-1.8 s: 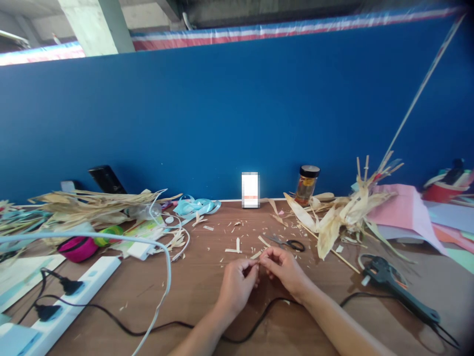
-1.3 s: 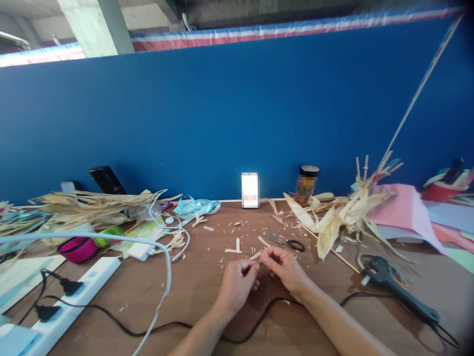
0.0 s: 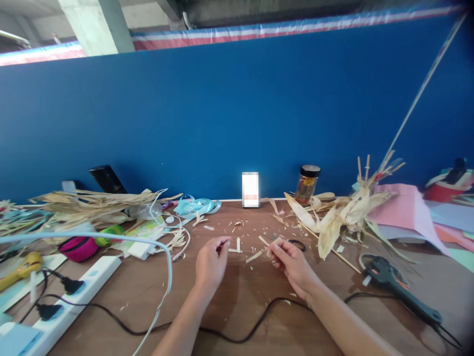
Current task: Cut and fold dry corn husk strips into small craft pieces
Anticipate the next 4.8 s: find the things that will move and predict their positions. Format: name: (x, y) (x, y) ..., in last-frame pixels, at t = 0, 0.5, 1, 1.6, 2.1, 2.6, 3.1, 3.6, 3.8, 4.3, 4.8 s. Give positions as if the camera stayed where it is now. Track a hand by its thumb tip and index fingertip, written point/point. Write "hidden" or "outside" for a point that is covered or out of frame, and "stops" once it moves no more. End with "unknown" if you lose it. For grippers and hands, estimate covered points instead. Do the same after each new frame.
small folded corn husk piece: (275, 244) (277, 244) (276, 243) (276, 243) (276, 244) (271, 248) (267, 253) stops
short corn husk strip: (235, 251) (237, 252) (243, 247) (248, 250) stops
short corn husk strip: (254, 257) (254, 257) (254, 257) (254, 257) (255, 256) (258, 260) (262, 249) (263, 251) stops
left hand: (231, 244)/(234, 242) (232, 252)/(234, 255) (241, 251)/(242, 252) (243, 255)/(246, 248) (248, 260)/(249, 264) (256, 267)/(255, 267) (260, 253)/(258, 250) (264, 257)/(267, 257) stops
right hand: (274, 246)/(272, 252) (277, 243)/(276, 250) (275, 243)/(275, 250) (275, 244)/(275, 251) (275, 245)/(275, 251) (271, 248)/(271, 250) (269, 250)/(270, 255) (267, 254)/(268, 253) stops

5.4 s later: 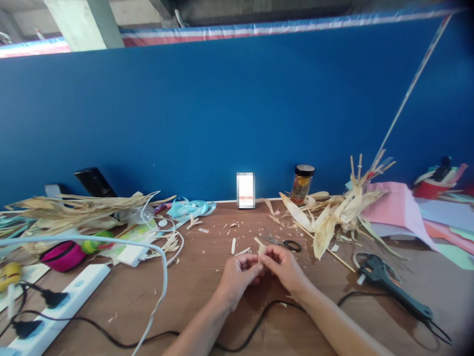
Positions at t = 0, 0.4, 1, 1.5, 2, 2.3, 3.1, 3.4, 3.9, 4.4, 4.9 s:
small folded corn husk piece: (262, 251) (261, 255) (262, 253) (261, 256) (262, 270) (261, 269) (253, 259) (252, 260) (250, 256) stops
left hand: (264, 264)/(265, 260) (264, 264)/(266, 263) (262, 262)/(265, 261) (258, 257)/(259, 250) (261, 264)/(263, 270) (261, 262)/(263, 268) (253, 255)/(256, 257) (253, 254)/(255, 257) (248, 250)/(248, 254) (252, 253)/(252, 256) (252, 252)/(252, 255)
right hand: (262, 256)/(264, 262) (261, 258)/(261, 261) (261, 258)/(263, 260) (262, 256)/(265, 258) (263, 269)/(265, 262) (261, 267)/(265, 259) (260, 264)/(253, 252) (259, 265)/(252, 252) (259, 260)/(257, 264) (257, 266)/(258, 270) (257, 264)/(261, 263)

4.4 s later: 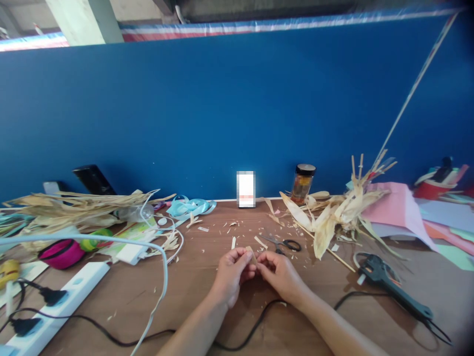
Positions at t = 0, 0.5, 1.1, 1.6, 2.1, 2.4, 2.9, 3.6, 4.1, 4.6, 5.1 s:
small folded corn husk piece: (251, 254) (251, 252) (252, 253) (257, 260) (256, 259) (257, 260) (255, 259) (259, 259) stops
left hand: (252, 252)/(253, 255) (252, 251)/(253, 254) (254, 254)/(256, 257) (259, 258)/(260, 262) (259, 261)/(264, 258) (258, 266)/(266, 262) (259, 261)/(264, 259) (260, 260)/(261, 269) (260, 258)/(265, 268) (259, 259)/(265, 265) (260, 260)/(261, 267)
right hand: (258, 265)/(258, 269) (257, 263)/(261, 262) (257, 265)/(263, 264) (265, 259)/(259, 243) (261, 258)/(260, 249) (260, 259)/(261, 259) (260, 260)/(259, 257) (263, 253)/(263, 258) stops

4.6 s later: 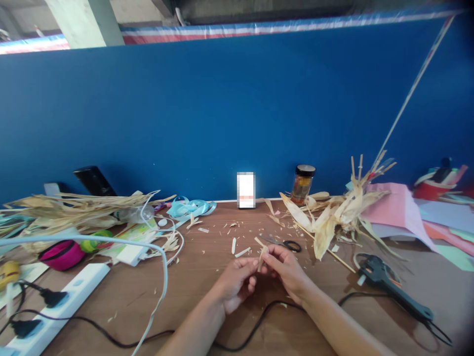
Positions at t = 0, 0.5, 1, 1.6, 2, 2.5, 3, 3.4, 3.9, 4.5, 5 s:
small folded corn husk piece: (261, 259) (261, 257) (273, 248) (271, 251) (273, 248) (278, 245) (278, 244) (277, 245) (277, 245) (273, 249) (267, 254)
short corn husk strip: (242, 252) (242, 252) (242, 252) (245, 254) (242, 250) (241, 246) (243, 247) (243, 243) (248, 233) (253, 221) (253, 221)
short corn husk strip: (260, 242) (260, 242) (260, 242) (260, 242) (260, 242) (260, 242) (260, 242) (260, 242) (263, 244) (256, 251) (259, 254)
left hand: (259, 260)/(266, 266) (260, 261)/(262, 268) (243, 247)/(245, 250) (241, 255)/(243, 257) (238, 254)/(240, 253) (240, 249)/(242, 252) (244, 248)/(246, 248) (243, 246)/(243, 244) (262, 249)/(267, 250) (260, 253)/(260, 252) (260, 256)/(258, 255)
right hand: (264, 253)/(265, 260) (265, 252)/(267, 259) (274, 244)/(274, 251) (272, 244)/(273, 252) (276, 242)/(276, 250) (282, 239)/(281, 245) (281, 239)/(280, 245) (279, 241)/(279, 246) (280, 240)/(278, 245) (275, 243)/(276, 247) (269, 249)/(270, 254)

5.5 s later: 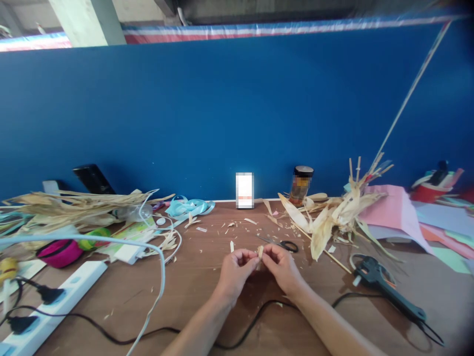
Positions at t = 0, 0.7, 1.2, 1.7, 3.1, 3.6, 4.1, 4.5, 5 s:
short corn husk strip: (250, 221) (250, 221) (250, 221) (250, 221) (250, 221) (252, 223) (251, 220) (254, 252) (254, 261)
short corn husk strip: (259, 254) (258, 254) (249, 250) (241, 246) stops
left hand: (260, 258)/(258, 259) (259, 259)/(256, 260) (255, 257)/(254, 258) (234, 244)/(233, 237) (235, 232)/(238, 231) (245, 223)/(248, 225) (247, 225)/(250, 226) (256, 255)/(256, 259) (255, 262)/(254, 265)

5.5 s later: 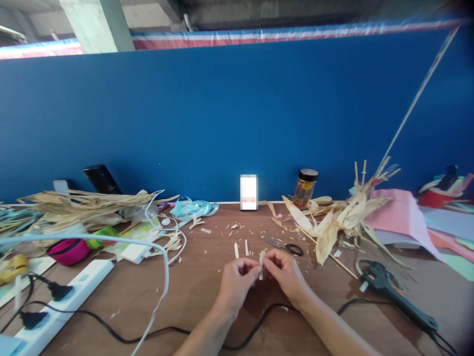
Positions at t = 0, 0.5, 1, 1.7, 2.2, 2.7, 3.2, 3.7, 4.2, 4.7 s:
left hand: (262, 267)/(260, 270) (262, 267)/(259, 268) (261, 267)/(259, 268) (262, 268)/(260, 272) (263, 269)/(259, 272) (259, 267)/(257, 271) (258, 267)/(257, 272) (259, 268)/(258, 270) (259, 269)/(257, 277) (267, 273)/(264, 281)
right hand: (263, 259)/(265, 266) (262, 260)/(263, 267) (261, 261)/(263, 267) (262, 263)/(263, 268) (262, 262)/(263, 270) (260, 264)/(258, 269) (262, 265)/(258, 275) (261, 267)/(256, 275) (261, 264)/(258, 266) (265, 261)/(265, 267)

